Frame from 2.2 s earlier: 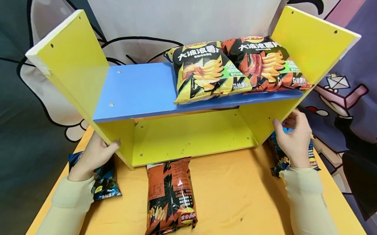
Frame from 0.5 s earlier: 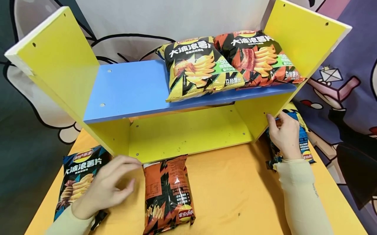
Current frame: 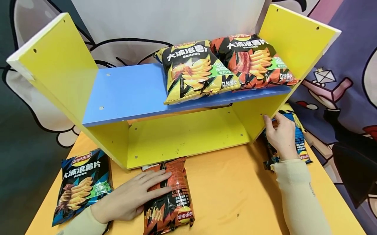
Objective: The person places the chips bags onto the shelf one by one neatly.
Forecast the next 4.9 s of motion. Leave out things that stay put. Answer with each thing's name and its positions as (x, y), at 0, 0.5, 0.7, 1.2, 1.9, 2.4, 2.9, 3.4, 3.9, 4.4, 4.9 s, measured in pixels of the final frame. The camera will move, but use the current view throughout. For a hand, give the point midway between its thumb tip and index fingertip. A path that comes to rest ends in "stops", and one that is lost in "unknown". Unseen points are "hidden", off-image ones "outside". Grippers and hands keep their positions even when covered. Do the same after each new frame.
red and black chips bag: (168, 195) (168, 194) (169, 195) (170, 194) (179, 196) (187, 200) (193, 176) (194, 171) (198, 175) stops
left hand: (156, 194) (161, 194) (161, 194) (163, 191) (172, 191) (172, 184) (183, 171) (185, 169) (189, 172) (183, 169) (181, 178)

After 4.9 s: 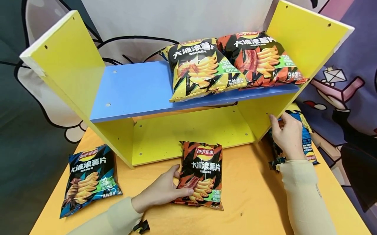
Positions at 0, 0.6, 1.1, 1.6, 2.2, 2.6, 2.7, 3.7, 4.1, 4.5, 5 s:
red and black chips bag: (200, 174) (200, 175) (202, 174) (203, 174) (201, 173) (200, 170) (199, 168) (167, 156) (133, 131) (103, 99) (106, 76)
left hand: (185, 176) (191, 178) (191, 177) (189, 177) (188, 177) (184, 175) (181, 175) (147, 172) (115, 165) (101, 128) (98, 106)

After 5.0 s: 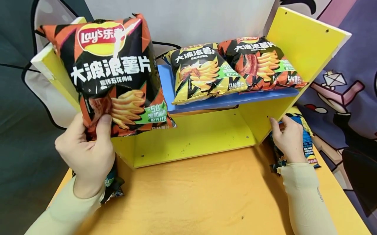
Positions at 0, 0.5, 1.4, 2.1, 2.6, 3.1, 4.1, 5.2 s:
red and black chips bag: (111, 80) (128, 79) (134, 79) (136, 79) (131, 76) (132, 76) (133, 77) (128, 78)
left hand: (103, 108) (103, 90) (119, 97) (146, 93) (141, 88) (138, 88) (119, 106) (78, 143)

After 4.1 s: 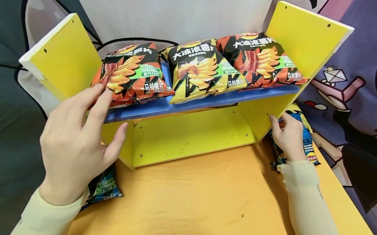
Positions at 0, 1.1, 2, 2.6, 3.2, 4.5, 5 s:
blue and black chips bag: (103, 183) (103, 183) (95, 180) (95, 179) (94, 178) (83, 169) (93, 170)
left hand: (114, 107) (74, 143) (72, 180) (73, 180) (70, 182) (64, 178) unknown

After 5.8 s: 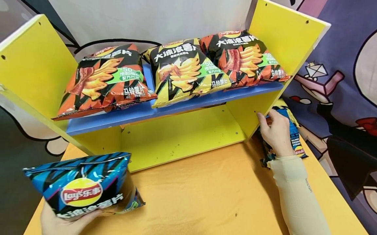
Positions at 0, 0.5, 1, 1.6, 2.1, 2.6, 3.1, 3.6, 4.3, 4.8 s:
blue and black chips bag: (88, 187) (136, 182) (179, 182) (199, 187) (199, 188) (199, 188) (199, 187) (194, 179) (162, 147) (154, 143)
left hand: (84, 191) (130, 183) (172, 181) (190, 179) (187, 178) (188, 178) (191, 179) (186, 170) (151, 148) (140, 139)

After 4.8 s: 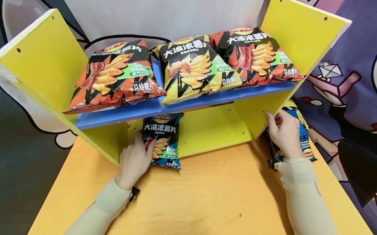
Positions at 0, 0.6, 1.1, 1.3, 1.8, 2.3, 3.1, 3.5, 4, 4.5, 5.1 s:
blue and black chips bag: (161, 140) (160, 140) (158, 140) (156, 140) (147, 141) stops
left hand: (147, 135) (164, 140) (178, 153) (176, 152) (168, 148) (167, 148) (161, 151) (145, 157) (95, 152) (90, 127) (110, 140)

